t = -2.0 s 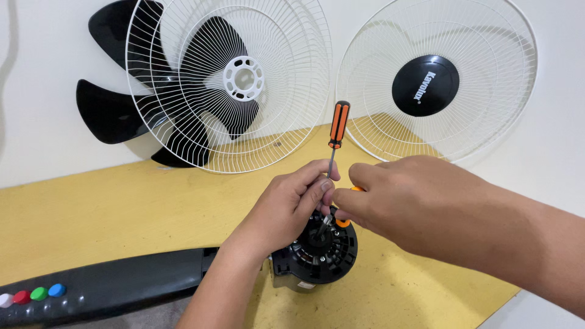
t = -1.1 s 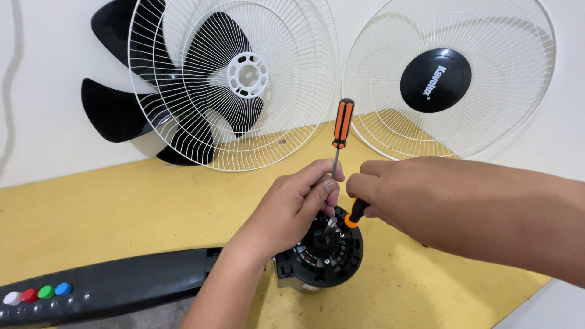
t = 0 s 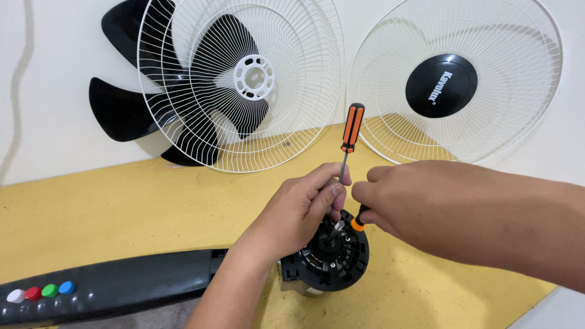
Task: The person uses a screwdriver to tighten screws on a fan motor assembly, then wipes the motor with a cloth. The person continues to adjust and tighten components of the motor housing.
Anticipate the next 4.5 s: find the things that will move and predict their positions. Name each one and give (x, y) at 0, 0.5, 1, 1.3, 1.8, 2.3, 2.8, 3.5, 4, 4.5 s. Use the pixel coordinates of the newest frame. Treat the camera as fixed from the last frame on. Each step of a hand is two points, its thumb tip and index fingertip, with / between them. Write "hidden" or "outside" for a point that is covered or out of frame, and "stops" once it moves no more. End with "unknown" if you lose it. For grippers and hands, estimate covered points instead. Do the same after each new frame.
long screwdriver with orange-black striped handle: (348, 147) (350, 148) (349, 148) (350, 147) (347, 147) (346, 147) (347, 147) (346, 144) (321, 145) (267, 145)
short yellow and black bit screwdriver: (361, 218) (360, 228) (358, 226) (358, 224) (354, 226) (355, 224) (359, 215) (396, 196) (361, 201) (356, 203)
left hand: (339, 187)/(349, 181) (340, 190)/(350, 181) (340, 188)/(348, 182) (340, 188)/(348, 183) (339, 189)/(347, 184) (337, 188)/(343, 183) (335, 189)/(343, 184) (337, 187)/(344, 182) (326, 185)/(334, 183) (292, 170)/(291, 168)
right hand: (366, 229)/(376, 211) (357, 232)/(402, 225) (400, 220)/(377, 207) (372, 234)/(397, 219) (374, 228)/(390, 215) (387, 219)/(366, 210) (358, 237)/(380, 220) (400, 213)/(416, 205) (360, 218)/(342, 212) (362, 222)/(340, 219)

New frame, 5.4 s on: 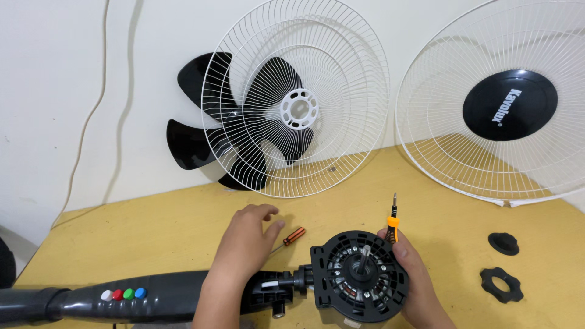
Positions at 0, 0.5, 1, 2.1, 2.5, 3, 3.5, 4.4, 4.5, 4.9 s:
short yellow and black bit screwdriver: (392, 228) (393, 236) (411, 247) (385, 227) (397, 227) (396, 229) (407, 233) (369, 219) (371, 219) (376, 220)
left hand: (281, 222)/(273, 211) (341, 263)/(344, 236) (344, 272)/(345, 242) (341, 242)/(340, 233) (278, 229)/(276, 235) (270, 233)/(265, 232) (376, 328)/(357, 229) (376, 323)/(362, 231) (376, 322)/(361, 228) (372, 322)/(358, 227)
right hand: (401, 242)/(378, 239) (399, 260)/(377, 245) (425, 245)/(401, 249) (391, 219)/(380, 226) (413, 215)/(398, 221) (405, 218)/(396, 222) (410, 219)/(404, 223) (353, 217)/(365, 219) (355, 219)/(364, 218) (360, 220)/(368, 221)

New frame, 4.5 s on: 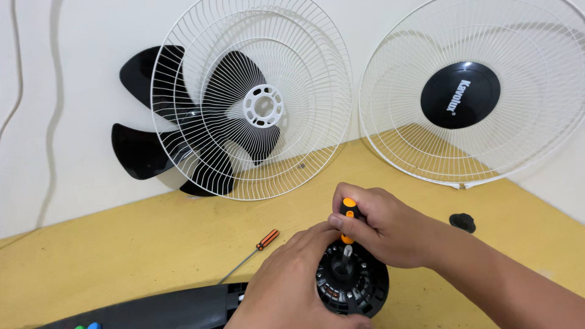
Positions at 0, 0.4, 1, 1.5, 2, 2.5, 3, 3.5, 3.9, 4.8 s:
short yellow and black bit screwdriver: (348, 219) (352, 220) (342, 225) (352, 212) (339, 215) (365, 211) (350, 219) (360, 219) (360, 218) (356, 220)
left hand: (361, 324)/(338, 229) (357, 325)/(335, 228) (351, 274)/(338, 247) (314, 246)/(311, 209) (320, 243)/(322, 224) (335, 240)/(334, 226) (338, 240)/(337, 227) (335, 239)/(334, 227) (329, 238)/(332, 231) (327, 240)/(330, 230)
right hand: (332, 221)/(341, 218) (337, 221)/(345, 221) (331, 225)/(344, 223) (342, 208)/(346, 211) (321, 218)/(331, 214) (358, 196)/(356, 210) (338, 224)/(348, 216) (346, 209)/(353, 217) (350, 207)/(352, 214) (342, 218)/(350, 219)

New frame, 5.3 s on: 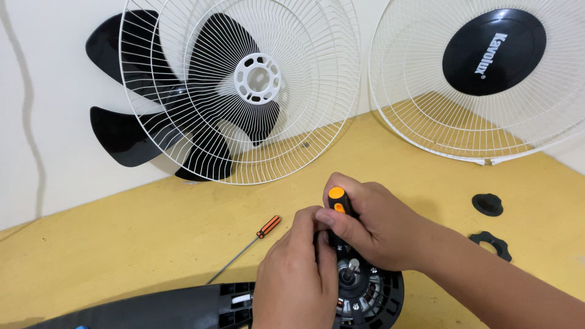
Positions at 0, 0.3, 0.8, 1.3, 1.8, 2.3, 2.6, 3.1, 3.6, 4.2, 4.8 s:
short yellow and black bit screwdriver: (339, 209) (348, 212) (355, 218) (358, 221) (356, 235) (375, 222) (351, 209) (361, 209) (358, 220) (366, 218) (375, 216)
left hand: (327, 236)/(325, 214) (335, 238)/(328, 218) (351, 247)/(349, 232) (350, 249)/(347, 233) (347, 237)/(343, 215) (333, 235)/(334, 220) (334, 235)/(332, 218) (330, 235)/(331, 218) (336, 241)/(330, 212) (375, 235)/(379, 209) (375, 222)/(378, 194)
right hand: (322, 217)/(335, 215) (331, 221)/(339, 218) (343, 203)/(323, 205) (270, 129)/(289, 149) (282, 167)/(311, 174) (359, 225)/(363, 220) (328, 212)/(346, 216) (340, 206)/(345, 220) (366, 217)/(344, 209) (364, 240)/(361, 217) (373, 225)/(367, 202)

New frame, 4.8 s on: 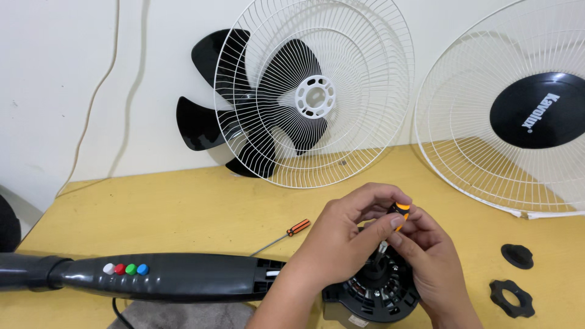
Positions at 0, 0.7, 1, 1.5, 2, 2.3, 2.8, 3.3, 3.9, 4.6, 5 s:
short yellow and black bit screwdriver: (397, 218) (382, 213) (378, 209) (374, 212) (375, 216) (386, 211) (384, 214) (387, 212) (386, 218) stops
left hand: (396, 221)/(402, 201) (387, 219)/(389, 198) (380, 213)/(383, 194) (379, 215)/(381, 194) (385, 218)/(387, 197) (384, 215)/(386, 198) (395, 220)/(393, 197) (391, 219)/(393, 198) (389, 218)/(394, 203) (388, 213)/(394, 202) (384, 210)/(390, 200)
right hand: (392, 234)/(389, 215) (391, 237)/(384, 229) (395, 235)/(384, 219) (397, 232)/(386, 217) (394, 231)/(384, 215) (393, 235)/(383, 220) (391, 234)/(379, 224) stops

